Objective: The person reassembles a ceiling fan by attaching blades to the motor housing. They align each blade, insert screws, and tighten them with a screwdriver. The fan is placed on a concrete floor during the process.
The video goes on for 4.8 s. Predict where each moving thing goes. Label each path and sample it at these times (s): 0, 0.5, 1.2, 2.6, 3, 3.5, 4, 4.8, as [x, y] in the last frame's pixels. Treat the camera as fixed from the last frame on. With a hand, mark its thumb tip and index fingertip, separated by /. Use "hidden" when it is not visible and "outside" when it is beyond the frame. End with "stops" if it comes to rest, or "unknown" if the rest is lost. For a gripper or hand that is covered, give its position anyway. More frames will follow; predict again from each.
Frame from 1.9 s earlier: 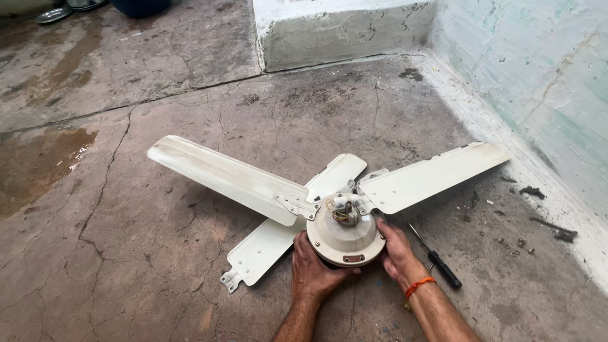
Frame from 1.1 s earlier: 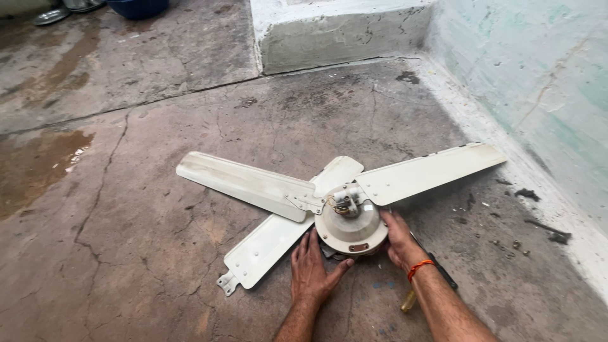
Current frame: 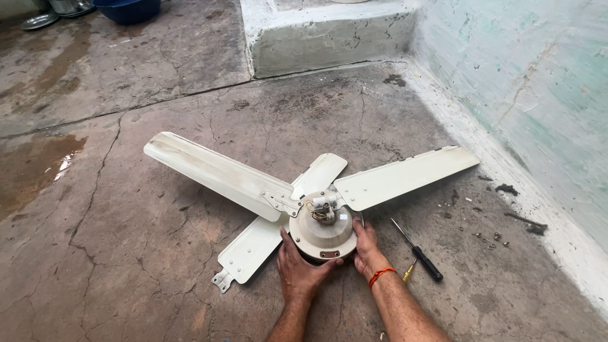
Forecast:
white metal fan blade: [406, 178] [406, 178] [406, 178] [416, 159] [417, 175] [417, 177] [422, 178] [416, 182]
right hand: [355, 217]/[355, 215] [353, 223]/[364, 221] [353, 222]/[366, 220] [398, 183]/[400, 178] [397, 198]/[400, 194] [393, 200]/[396, 196] [395, 200]/[399, 195] [414, 217]/[419, 207]

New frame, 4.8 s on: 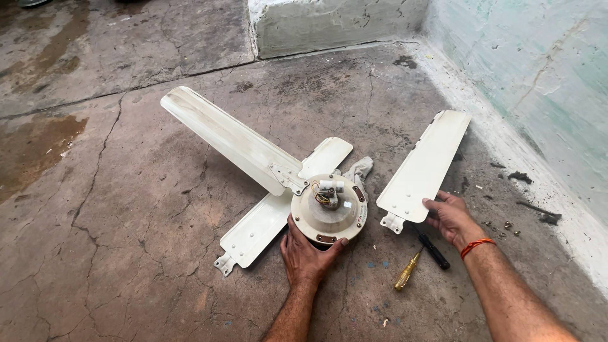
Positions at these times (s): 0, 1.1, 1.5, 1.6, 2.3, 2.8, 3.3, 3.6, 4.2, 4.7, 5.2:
white metal fan blade: [427, 166] [411, 159] [410, 166] stops
small metal screw: hidden hidden hidden hidden hidden [515, 238] [512, 238] [511, 239] [519, 225] [448, 212] [376, 198]
right hand: [424, 202]/[429, 192] [381, 192]/[392, 173] [431, 224]/[434, 211] [449, 237]/[451, 223] [461, 241]/[459, 228] [475, 242]/[476, 228] [509, 238]/[513, 235] [509, 238]/[511, 238] [521, 229]/[524, 223] [437, 213]/[436, 205] [377, 200]/[374, 196]

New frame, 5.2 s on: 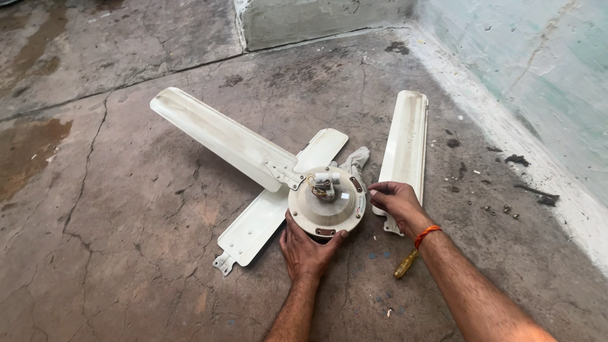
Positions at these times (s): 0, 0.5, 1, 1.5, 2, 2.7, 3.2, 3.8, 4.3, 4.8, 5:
small metal screw: [371, 192] [360, 188] stops
right hand: [372, 193]/[370, 190] [362, 190]/[359, 186] [362, 187]/[358, 184] [356, 191]/[358, 189] [357, 197]/[360, 188] [357, 194]/[359, 190] [356, 190]/[359, 187] [355, 190]/[358, 188] [383, 215]/[372, 203] [374, 215]/[376, 195] [374, 212]/[382, 193]

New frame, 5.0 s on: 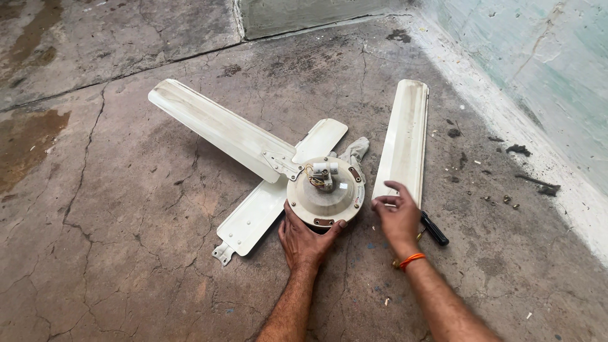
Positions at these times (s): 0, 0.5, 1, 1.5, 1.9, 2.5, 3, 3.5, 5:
small metal screw: hidden [379, 182] [373, 182] [372, 177] [359, 164] [350, 172] stops
right hand: [374, 203]/[383, 184] [381, 185]/[387, 169] [376, 186]/[373, 178] [374, 179]/[373, 173] [362, 167]/[360, 162] [353, 174]/[350, 169] [353, 172]/[350, 168] [352, 172]/[350, 167] [365, 218]/[368, 207]

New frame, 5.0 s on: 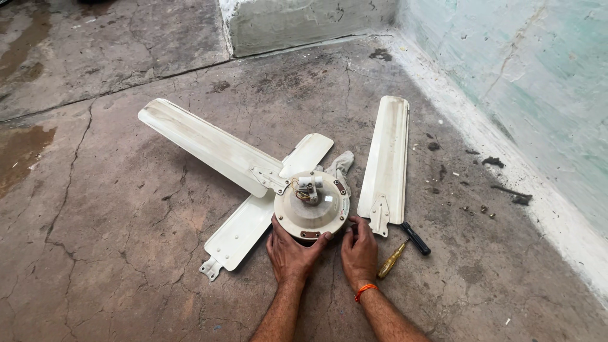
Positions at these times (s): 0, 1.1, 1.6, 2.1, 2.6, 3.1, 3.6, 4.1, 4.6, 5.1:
right hand: [349, 229]/[352, 219] [340, 225]/[352, 215] [341, 216]/[353, 213] [337, 213]/[347, 217] [336, 215]/[338, 215] [338, 218]/[341, 220] [336, 217]/[345, 219] [340, 218]/[345, 216] [341, 217]/[345, 215] [342, 216]/[350, 215]

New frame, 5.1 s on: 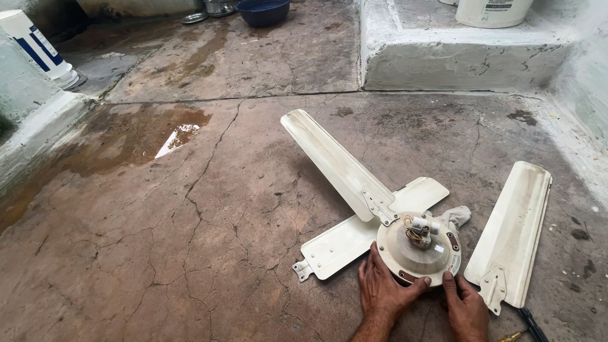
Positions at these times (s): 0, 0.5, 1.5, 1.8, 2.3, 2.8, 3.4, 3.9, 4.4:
right hand: [446, 273]/[453, 275] [446, 272]/[452, 273] [446, 271]/[452, 271] [445, 271]/[451, 271] [447, 273]/[446, 274] [444, 275]/[442, 282] [443, 274]/[446, 277] [445, 272]/[440, 280] [445, 271]/[444, 276]

